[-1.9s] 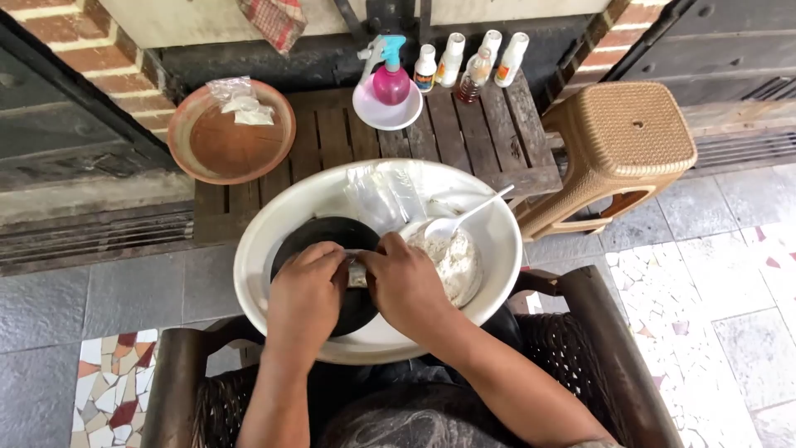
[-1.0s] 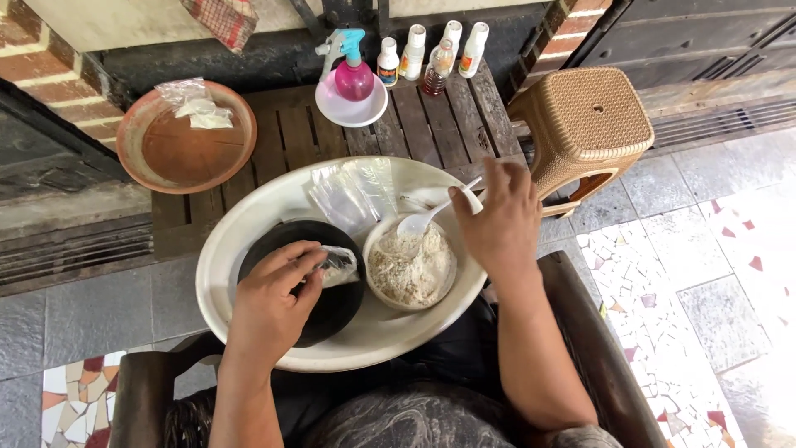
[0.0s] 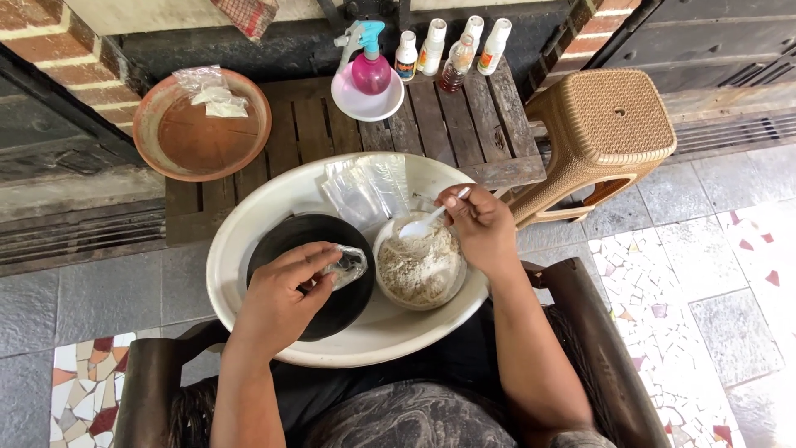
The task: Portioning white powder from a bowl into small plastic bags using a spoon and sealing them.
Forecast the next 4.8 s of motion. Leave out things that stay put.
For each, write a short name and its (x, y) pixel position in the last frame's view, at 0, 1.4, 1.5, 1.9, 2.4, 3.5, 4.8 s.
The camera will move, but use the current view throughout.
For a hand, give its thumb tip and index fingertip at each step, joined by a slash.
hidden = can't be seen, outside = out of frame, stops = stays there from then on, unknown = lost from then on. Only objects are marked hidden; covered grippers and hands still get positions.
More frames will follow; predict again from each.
white plastic spoon: (434, 215) (445, 210) (445, 211) (448, 207) (443, 211) (449, 209) (435, 227)
right hand: (447, 196)/(440, 200) (464, 192)/(458, 196) (467, 190)/(461, 192) (472, 188)/(462, 191) (465, 192)/(457, 197) (473, 188)/(465, 191) (479, 196)/(464, 200)

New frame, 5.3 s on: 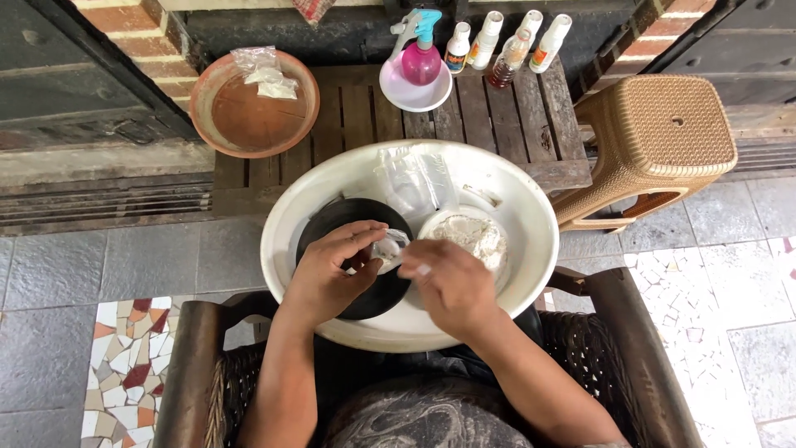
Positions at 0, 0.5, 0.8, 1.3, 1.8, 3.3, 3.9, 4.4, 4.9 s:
white plastic spoon: (404, 260) (504, 210) (493, 212) (502, 209) (506, 208) (439, 234) (490, 223) (489, 215) (494, 220)
left hand: (377, 264)/(388, 234) (363, 257)/(382, 231) (365, 257)/(383, 233) (369, 255)/(381, 231) (372, 256)/(384, 237) (378, 261)/(389, 236) (352, 245)/(373, 223) (361, 248)/(380, 235) (361, 245)/(375, 227)
right hand: (403, 262)/(405, 264) (532, 196)/(523, 198) (519, 198)/(509, 201) (529, 194)/(519, 197) (539, 191)/(529, 194) (467, 216)/(463, 227) (525, 213)/(510, 211) (509, 208)/(496, 211) (513, 207)/(504, 211)

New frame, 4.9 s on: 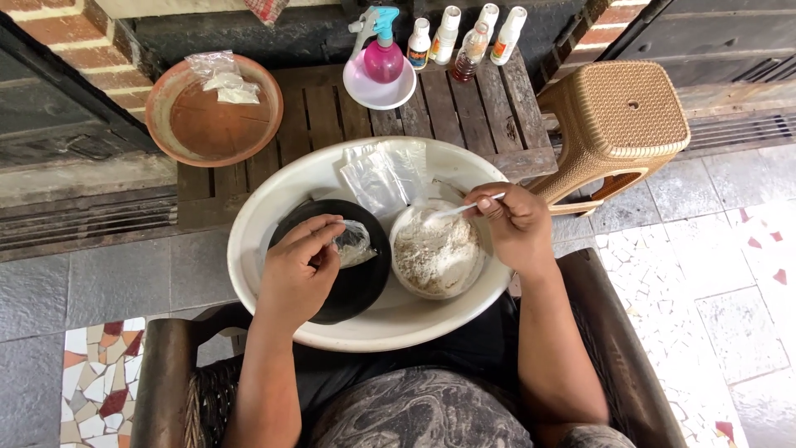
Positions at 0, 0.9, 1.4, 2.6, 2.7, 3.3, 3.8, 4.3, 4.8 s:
white plastic spoon: (461, 209) (461, 211) (454, 216) (468, 201) (468, 200) (465, 201) (480, 198) (456, 212) (384, 231)
right hand: (478, 195)/(470, 199) (480, 193)/(470, 200) (466, 202)/(458, 209) (493, 181)/(483, 185) (495, 180)/(484, 185) (490, 180)/(482, 187) (512, 174)/(501, 179) (498, 179)/(484, 187) (401, 225)/(402, 237)

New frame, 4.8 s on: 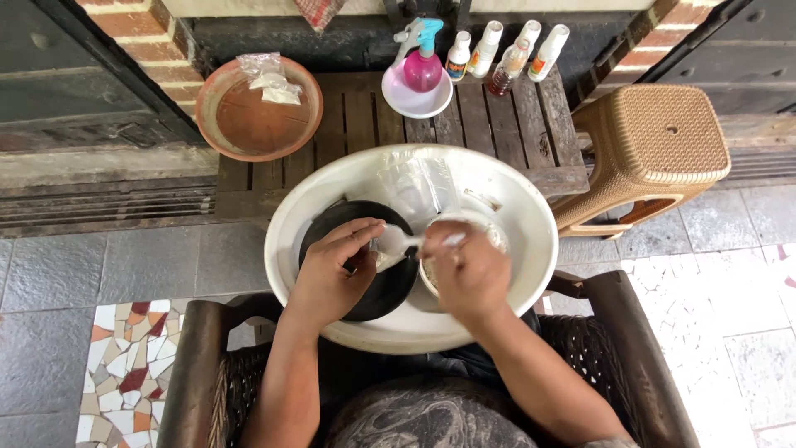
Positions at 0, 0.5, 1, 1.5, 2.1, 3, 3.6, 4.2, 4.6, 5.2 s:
white plastic spoon: (418, 240) (495, 220) (486, 220) (489, 225) (502, 226) (512, 219) (505, 218) (509, 215) (516, 216) (506, 214)
right hand: (434, 235)/(435, 248) (523, 207)/(512, 212) (509, 206)/(498, 212) (507, 209)/(495, 217) (523, 210)/(512, 216) (540, 201)/(528, 210) (531, 202)/(520, 209) (541, 196)/(531, 203) (552, 193)/(540, 199) (534, 194)/(525, 201)

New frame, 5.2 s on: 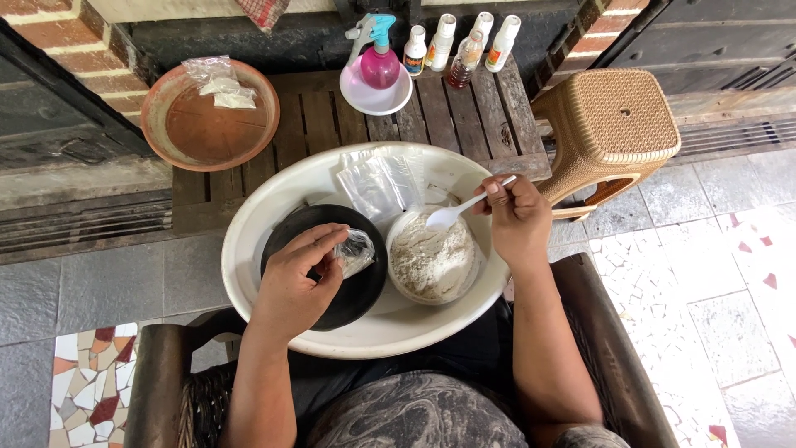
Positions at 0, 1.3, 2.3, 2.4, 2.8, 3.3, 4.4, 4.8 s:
white plastic spoon: (469, 203) (372, 246) (459, 209) (459, 208) (463, 207) (475, 212) (444, 221) (447, 220)
right hand: (495, 181)/(486, 189) (379, 242)/(379, 243) (490, 192)/(480, 199) (490, 193)/(480, 198) (494, 189)/(483, 197) (517, 184)/(500, 193) (468, 208)/(452, 216) (470, 205)/(457, 213)

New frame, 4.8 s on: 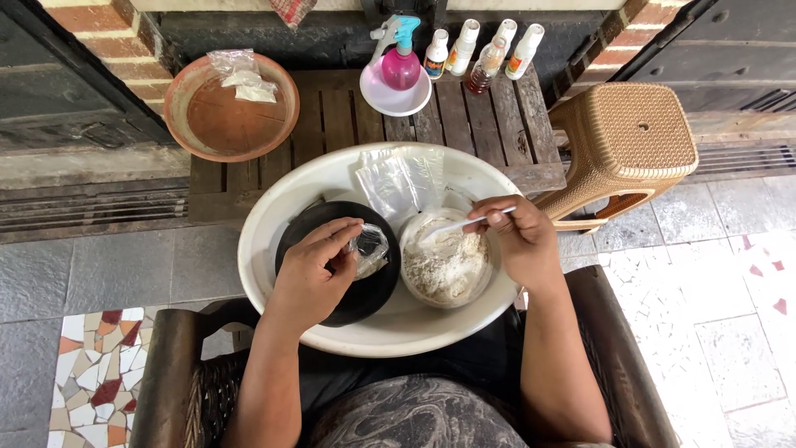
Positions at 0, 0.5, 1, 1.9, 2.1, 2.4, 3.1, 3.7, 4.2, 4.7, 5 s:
white plastic spoon: (466, 223) (483, 214) (488, 211) (484, 211) (484, 210) (489, 208) (487, 209) (495, 211) (432, 224) (391, 253) (473, 217)
right hand: (490, 209)/(476, 217) (504, 200)/(493, 206) (520, 196)/(507, 201) (514, 195)/(503, 201) (513, 197)/(501, 203) (523, 193)/(509, 201) (520, 191)/(507, 201) (537, 187)/(523, 193) (472, 195)/(459, 206) (405, 254)/(395, 251) (503, 203)/(485, 209)

